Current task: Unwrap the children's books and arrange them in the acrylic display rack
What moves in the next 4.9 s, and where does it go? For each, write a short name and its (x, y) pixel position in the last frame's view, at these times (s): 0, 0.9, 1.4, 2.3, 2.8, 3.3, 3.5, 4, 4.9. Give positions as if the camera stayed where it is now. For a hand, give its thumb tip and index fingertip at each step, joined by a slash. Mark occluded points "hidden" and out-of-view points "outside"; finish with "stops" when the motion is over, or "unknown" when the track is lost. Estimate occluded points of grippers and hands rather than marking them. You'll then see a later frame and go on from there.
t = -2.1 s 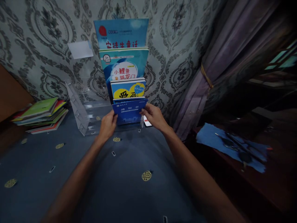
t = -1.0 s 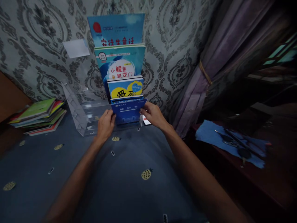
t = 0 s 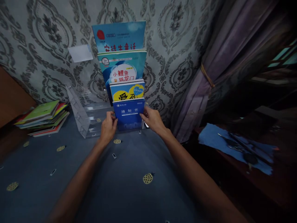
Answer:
left hand: (116, 119)/(115, 114) (116, 118)/(117, 118) (115, 118)/(117, 119) (116, 118)/(117, 119) (116, 118)/(117, 119) (117, 120)/(117, 119) (117, 120)/(117, 120) (117, 122)/(117, 122) (99, 133)/(103, 127)
right hand: (140, 114)/(140, 114) (142, 114)/(140, 110) (141, 114)/(140, 112) (140, 115)/(140, 112) (141, 114)/(141, 111) (142, 115)/(141, 114) (143, 116)/(141, 114) (146, 117)/(145, 115) (123, 149)/(122, 152)

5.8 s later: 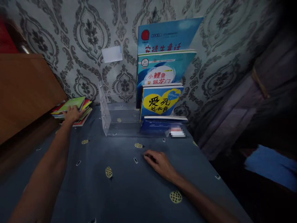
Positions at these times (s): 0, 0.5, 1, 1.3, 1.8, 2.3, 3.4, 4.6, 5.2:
lime green book with girl on cover: (73, 104) (72, 104) (75, 103) (74, 103) (73, 106) (71, 109) (82, 138) (95, 163) (131, 172)
left hand: (84, 108)/(77, 107) (78, 108)/(76, 109) (80, 108)/(79, 108) (77, 108)/(77, 109) (76, 112)/(74, 108) (73, 117)/(76, 109) (93, 151)/(94, 144) (89, 152)/(85, 145) (115, 162)/(112, 150)
right hand: (144, 156)/(142, 160) (144, 156)/(142, 160) (144, 155)/(142, 159) (144, 155)/(143, 159) (144, 155)/(143, 159) (144, 155)/(142, 160) (144, 156)/(142, 159) (150, 150)/(147, 151) (151, 150)/(148, 150)

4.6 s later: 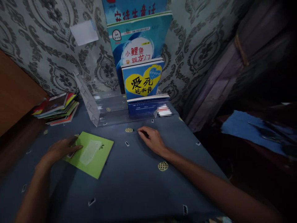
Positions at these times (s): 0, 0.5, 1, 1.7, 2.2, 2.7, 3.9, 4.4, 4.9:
lime green book with girl on cover: (90, 154) (122, 154) (135, 162) (134, 168) (141, 159) stops
left hand: (81, 145)/(78, 140) (107, 149)/(105, 139) unknown
right hand: (139, 132)/(136, 133) (140, 132)/(137, 133) (141, 137)/(139, 139) (143, 135)/(142, 140) (139, 135)/(133, 134) (128, 141)/(122, 135) (136, 140)/(133, 132) (136, 140)/(132, 132) (141, 140)/(138, 132)

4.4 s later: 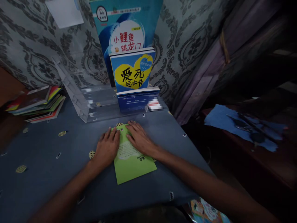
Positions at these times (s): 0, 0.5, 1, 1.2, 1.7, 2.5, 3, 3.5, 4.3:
left hand: (116, 139)/(119, 131) (116, 138)/(119, 131) (115, 138)/(119, 131) (115, 138)/(120, 131) (128, 136)/(131, 130) (139, 147)/(143, 140) (146, 175)/(154, 166) (145, 176)/(153, 167) (146, 178)/(154, 166)
right hand: (127, 134)/(123, 126) (132, 134)/(129, 126) (133, 134)/(130, 126) (133, 134)/(130, 126) (139, 125)/(132, 121) (139, 126)/(132, 121) (138, 127)/(133, 122) (137, 128)/(132, 122) (136, 132)/(130, 127)

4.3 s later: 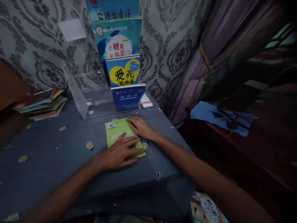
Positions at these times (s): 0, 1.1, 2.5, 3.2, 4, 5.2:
lime green book with girl on cover: (125, 140) (125, 139) (125, 141) (124, 141) (127, 141) (133, 113)
left hand: (136, 160)/(144, 151) (137, 157)/(143, 147) (106, 124)/(109, 123) (104, 135)/(115, 132) (113, 144)/(125, 143) (118, 108)/(116, 118)
right hand: (130, 124)/(125, 121) (130, 125)/(125, 121) (130, 125)/(125, 121) (129, 125)/(125, 121) (130, 125)/(125, 121) (139, 103)/(127, 112)

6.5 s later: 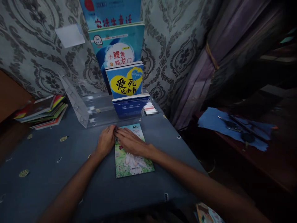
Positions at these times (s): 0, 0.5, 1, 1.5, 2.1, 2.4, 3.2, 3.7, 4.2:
lime green book with girl on cover: (133, 151) (132, 151) (132, 151) (131, 152) (131, 153) (131, 152) (132, 147) (128, 139) (127, 139)
left hand: (113, 132)/(117, 129) (112, 131)/(116, 128) (114, 132)/(118, 131) (131, 131)/(134, 126) (134, 129)/(139, 126) (134, 131)/(141, 130) (148, 170)/(154, 157) (145, 158)/(148, 148) (136, 137)/(138, 132)
right hand: (118, 144)/(111, 135) (123, 139)/(119, 131) (140, 129)/(133, 125) (142, 123)/(137, 120) (142, 122)/(137, 118) (142, 122)/(137, 119) (141, 122)/(136, 119) (141, 124)/(135, 121) (141, 126)/(134, 121)

